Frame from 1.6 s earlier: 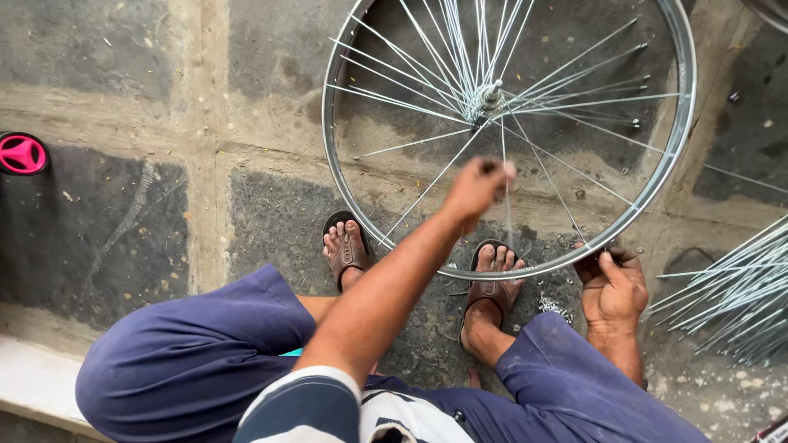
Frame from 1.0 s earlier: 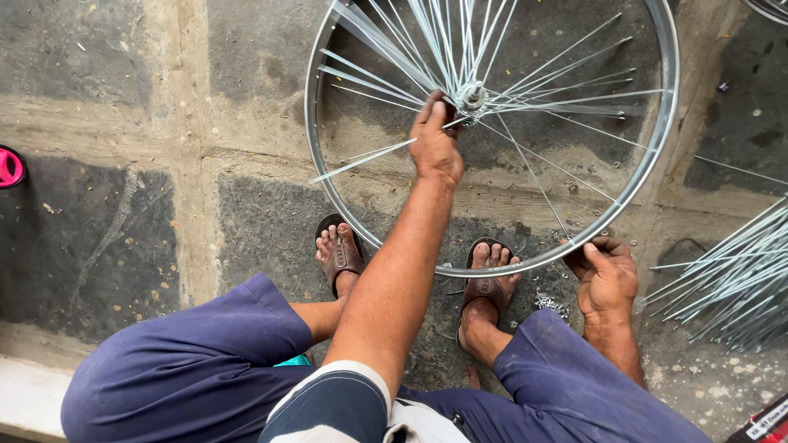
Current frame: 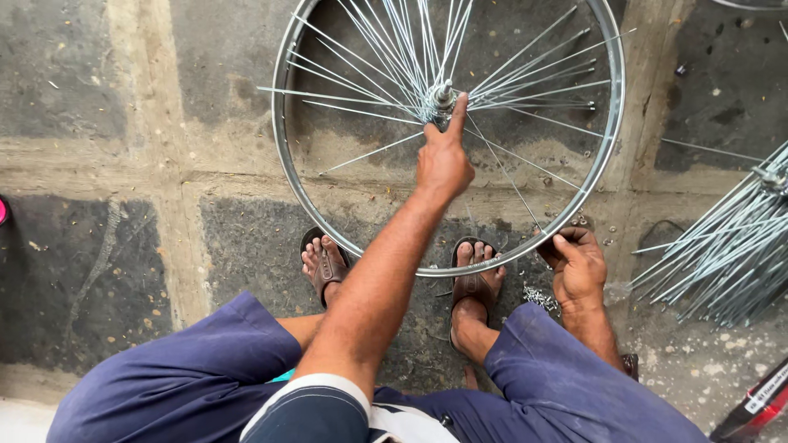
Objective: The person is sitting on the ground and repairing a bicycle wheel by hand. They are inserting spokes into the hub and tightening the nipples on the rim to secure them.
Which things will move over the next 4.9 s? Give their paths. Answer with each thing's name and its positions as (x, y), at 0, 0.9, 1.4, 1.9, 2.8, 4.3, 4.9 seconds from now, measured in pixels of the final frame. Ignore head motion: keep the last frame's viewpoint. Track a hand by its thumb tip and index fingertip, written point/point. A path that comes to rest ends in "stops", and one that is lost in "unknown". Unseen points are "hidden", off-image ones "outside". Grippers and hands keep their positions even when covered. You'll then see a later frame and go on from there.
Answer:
silver bicycle wheel with spokes: (445, 100) (444, 102) (442, 102) (436, 115) (441, 125) (425, 114) (425, 117)
left hand: (451, 161)/(464, 96) (526, 187)/(529, 159) (454, 166)/(467, 104) (447, 162)/(453, 135) (498, 253)/(487, 246) (522, 249)/(510, 249) (515, 249)/(503, 246)
right hand: (561, 237)/(565, 231) (546, 240)/(554, 236) (552, 241)/(558, 236) (564, 236)/(569, 230) (565, 238)/(573, 232) (531, 264)/(538, 254) (555, 217)/(558, 223)

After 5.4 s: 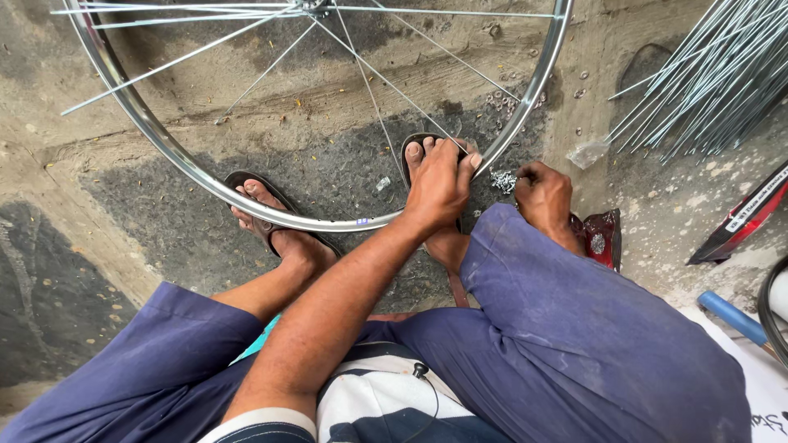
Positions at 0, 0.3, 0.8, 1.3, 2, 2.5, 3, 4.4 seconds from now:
silver bicycle wheel with spokes: (315, 6) outside outside outside outside outside (322, 12) outside
left hand: (476, 158)/(466, 154) (477, 159)/(468, 154) (480, 162)/(473, 155) (478, 155)/(468, 151) (481, 152)/(465, 153) (491, 151)/(478, 152) (447, 168)/(439, 151) (475, 164)/(466, 157)
right hand: (526, 176)/(521, 175) (504, 175)/(512, 179) (531, 155)/(529, 145) (520, 160)/(519, 147) (524, 155)/(520, 139) (511, 149)/(514, 141) (524, 120)/(521, 103) (513, 146)/(517, 140)

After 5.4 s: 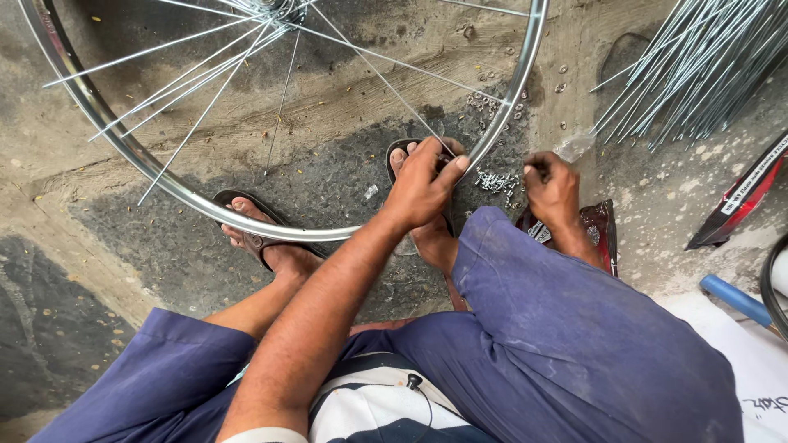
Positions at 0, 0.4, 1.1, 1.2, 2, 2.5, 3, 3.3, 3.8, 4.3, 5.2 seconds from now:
silver bicycle wheel with spokes: (281, 7) (276, 6) outside (284, 0) outside outside outside stops
left hand: (465, 161)/(450, 161) (466, 164)/(454, 161) (467, 162)/(450, 163) (469, 166)/(460, 156) (470, 154)/(452, 150) (484, 141)/(464, 151) (251, 89)/(261, 104) (352, 85)/(341, 79) (234, 15)/outside (294, 173)/(282, 175) (342, 83)/outside
right hand: (530, 165)/(528, 162) (518, 179)/(523, 184) (521, 182)/(522, 187) (523, 174)/(523, 174) (522, 144)/(519, 134) (511, 130)/(512, 114) (511, 132)/(513, 114) (515, 131)/(516, 112) (514, 131)/(515, 109) (514, 126)/(512, 109) (507, 126)/(508, 109)

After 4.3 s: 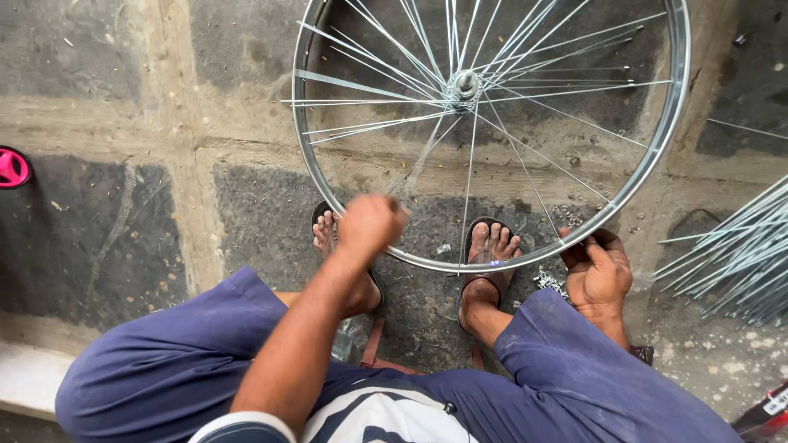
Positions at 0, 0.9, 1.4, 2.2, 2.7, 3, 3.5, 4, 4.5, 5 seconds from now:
silver bicycle wheel with spokes: (464, 87) (468, 88) (475, 82) (469, 93) (469, 89) (469, 84) (474, 94) (458, 123) (459, 123) (463, 108)
left hand: (407, 207)/(395, 206) (476, 157)/(452, 85) (480, 148)/(486, 68) (468, 151)/(498, 113) (457, 156)/(464, 109) (477, 212)/(464, 166) (498, 253)/(490, 233) (537, 249)/(529, 251) (533, 242)/(523, 249) (538, 254)/(535, 249)
right hand: (591, 239)/(593, 225) (586, 237)/(590, 224) (582, 243)/(583, 230) (587, 242)/(586, 228) (587, 229)/(588, 216) (592, 224)/(592, 212) (591, 229)/(594, 212) (560, 265)/(572, 259) (539, 269)/(556, 272) (543, 265)/(556, 254)

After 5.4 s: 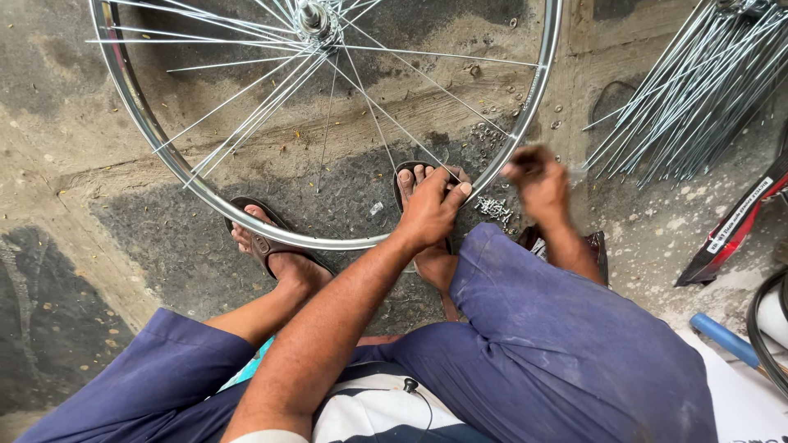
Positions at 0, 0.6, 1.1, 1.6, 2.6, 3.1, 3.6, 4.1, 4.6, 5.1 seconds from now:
silver bicycle wheel with spokes: (316, 22) (320, 26) (318, 40) (317, 33) (324, 30) (322, 28) (325, 25) (329, 36) (330, 63) (335, 68)
left hand: (469, 189)/(465, 186) (472, 182)/(453, 184) (469, 183)/(463, 175) (472, 186)/(466, 181) (487, 192)/(484, 179) (479, 185)/(480, 173) (479, 188)/(490, 176) (466, 190)/(470, 171) (442, 194)/(436, 187) (455, 173)/(446, 176)
right hand: (506, 170)/(515, 163) (522, 141)/(525, 149) (524, 194)/(520, 190) (505, 202)/(509, 205) (510, 186)/(509, 185) (491, 193)/(494, 183) (493, 188)/(500, 175) (518, 164)/(522, 158) (519, 160)/(522, 154) (462, 204)/(466, 198)

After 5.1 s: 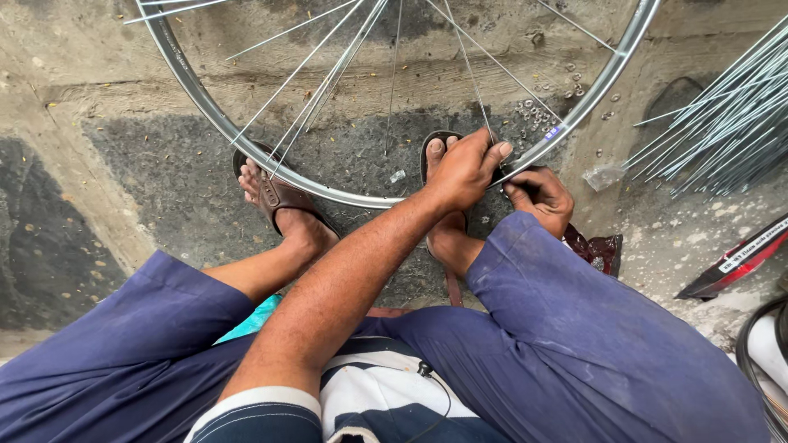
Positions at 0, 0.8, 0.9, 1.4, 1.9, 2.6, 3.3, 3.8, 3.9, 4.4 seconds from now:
silver bicycle wheel with spokes: (396, 4) outside outside outside outside outside outside outside outside outside
left hand: (506, 147)/(493, 150) (507, 164)/(499, 158) (507, 160)/(487, 158) (514, 175)/(488, 178) (517, 178)/(510, 172) (508, 171)/(488, 163) (520, 172)/(513, 161) (519, 163)/(488, 165) (519, 157)/(500, 156) (496, 145)/(496, 150)
right hand: (506, 182)/(514, 177) (512, 172)/(526, 167) (508, 176)/(524, 171) (572, 140)/(574, 136) (574, 133)/(574, 141) (578, 152)/(582, 151) (544, 189)/(540, 183) (518, 188)/(521, 190) (520, 188)/(521, 191) (555, 169)/(558, 164)

